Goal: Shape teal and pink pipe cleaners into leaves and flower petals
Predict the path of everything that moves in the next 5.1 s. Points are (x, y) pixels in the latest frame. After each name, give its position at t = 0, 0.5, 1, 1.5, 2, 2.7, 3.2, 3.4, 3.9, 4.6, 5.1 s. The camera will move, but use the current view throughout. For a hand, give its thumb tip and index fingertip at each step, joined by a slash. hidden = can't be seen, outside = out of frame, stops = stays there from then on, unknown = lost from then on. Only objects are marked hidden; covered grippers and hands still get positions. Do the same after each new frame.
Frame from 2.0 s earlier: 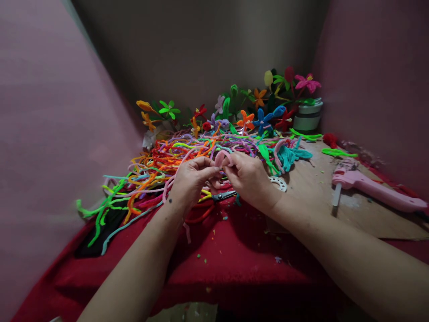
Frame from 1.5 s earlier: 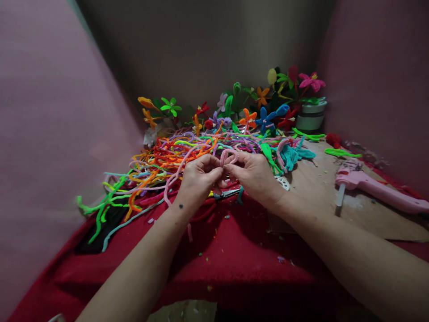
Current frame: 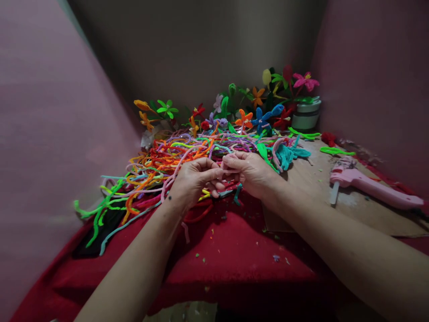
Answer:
pink pipe cleaner petal: (225, 165) (225, 164) (226, 165) (230, 165) (225, 157) (213, 172) (212, 178) (213, 180) (213, 180) (217, 177) (219, 174)
left hand: (226, 171)/(220, 172) (218, 172)/(212, 175) (220, 167)/(215, 159) (232, 174)/(227, 180) (227, 169)/(223, 176) (212, 169)/(215, 168) (212, 175)/(211, 181) (212, 176)/(212, 179) (212, 175)/(214, 177) (215, 170)/(216, 175) (221, 167)/(223, 173)
right hand: (221, 159)/(226, 166) (224, 155)/(229, 165) (224, 157)/(230, 164) (228, 153)/(233, 164) (223, 158)/(221, 163) (210, 174)/(216, 185) (207, 183)/(214, 192) (212, 184)/(217, 196) (208, 183)/(217, 190) (214, 179)/(220, 188) (214, 177)/(222, 183)

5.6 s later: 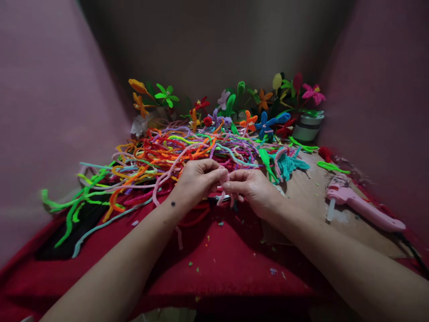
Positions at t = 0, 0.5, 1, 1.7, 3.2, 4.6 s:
pink pipe cleaner petal: (225, 179) (233, 174) (242, 163) (243, 167) (227, 178) (227, 174)
left hand: (228, 171)/(225, 178) (222, 185)/(223, 189) (219, 169)/(217, 174) (244, 187)/(237, 193) (233, 182)/(227, 182) (234, 177)/(231, 176)
right hand: (220, 185)/(225, 188) (226, 183)/(233, 187) (235, 168)/(238, 171) (235, 172)/(235, 174) (224, 190)/(232, 195) (228, 183)/(233, 193)

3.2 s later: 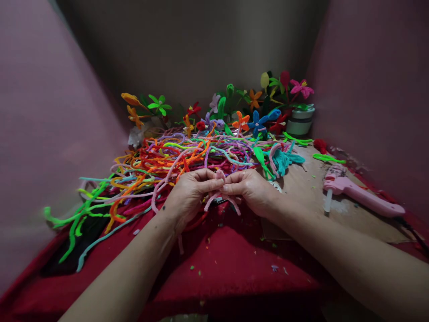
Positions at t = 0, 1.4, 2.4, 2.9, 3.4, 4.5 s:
pink pipe cleaner petal: (221, 179) (220, 175) (222, 183) (222, 176) (222, 177) (238, 164)
left hand: (226, 182)/(221, 182) (228, 177)/(225, 177) (221, 175)/(223, 180) (222, 169)/(222, 174) (222, 172)/(223, 177) (244, 188)/(237, 194)
right hand: (219, 191)/(226, 195) (223, 183)/(228, 193) (220, 187)/(223, 195) (221, 181)/(224, 190) (221, 183)/(227, 189) (231, 167)/(235, 177)

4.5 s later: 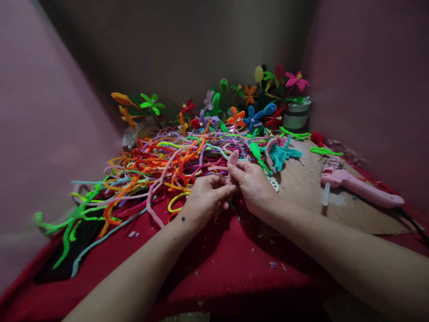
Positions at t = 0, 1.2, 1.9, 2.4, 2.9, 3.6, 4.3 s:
pink pipe cleaner petal: (233, 161) (220, 175) (221, 179) (226, 167) (227, 170) (226, 172) (225, 175)
left hand: (240, 185)/(233, 192) (221, 175)/(220, 176) (218, 177)/(220, 179) (205, 160)/(213, 168) (224, 177)/(223, 176) (215, 175)/(219, 176) (221, 189)/(220, 190)
right hand: (226, 165)/(230, 175) (219, 187)/(221, 190) (222, 191)/(229, 196) (220, 175)/(224, 175) (219, 175)/(225, 180) (221, 176)/(222, 183) (223, 181)/(230, 185)

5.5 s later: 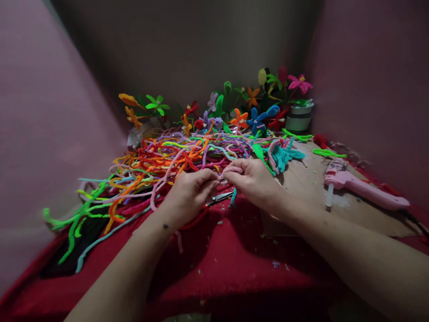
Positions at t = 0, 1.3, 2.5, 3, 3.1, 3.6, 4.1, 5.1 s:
pink pipe cleaner petal: (223, 175) (262, 151) stops
long pink pipe cleaner: (163, 181) (163, 181) (161, 187) (189, 152) (213, 161) (209, 161) (209, 160) (198, 165)
left hand: (218, 185)/(219, 190) (254, 146)/(248, 158) (150, 205)/(154, 216) (184, 158)/(187, 158) (207, 168)/(206, 169) (195, 168)/(198, 169) (188, 157)/(186, 160) (157, 151)/(154, 150)
right hand: (225, 176)/(225, 181) (225, 186)/(229, 185) (224, 181)/(219, 183) (214, 183)/(208, 174) (219, 171)/(209, 162) (240, 148)/(236, 150) (238, 151)/(236, 147) (243, 146)/(242, 145)

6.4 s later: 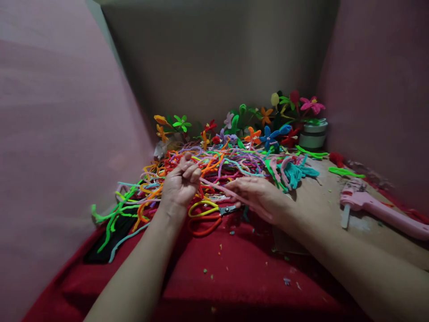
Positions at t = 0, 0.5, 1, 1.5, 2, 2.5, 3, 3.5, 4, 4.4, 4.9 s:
long pink pipe cleaner: (225, 191) (230, 198) (224, 186) (205, 184) (217, 179) (213, 187) (211, 187) (205, 167) (224, 174) (225, 179) (230, 182)
left hand: (189, 162)/(185, 156) (219, 167)/(219, 164) (204, 161)/(210, 159) (203, 163)/(206, 158) (215, 165)/(224, 169) (182, 160)/(185, 159) (171, 157)/(175, 154) (212, 166)/(212, 168) (231, 175)/(229, 172) (232, 178)/(230, 179) (239, 183)/(239, 187)
right hand: (235, 184)/(229, 187) (226, 194)/(227, 202) (229, 195)/(224, 201) (225, 210)/(225, 218) (227, 200)/(234, 205) (231, 195)/(229, 193) (227, 197)/(229, 207) (244, 174)/(245, 176) (241, 177)/(238, 174) (242, 175)/(243, 176) (238, 177)/(238, 181)

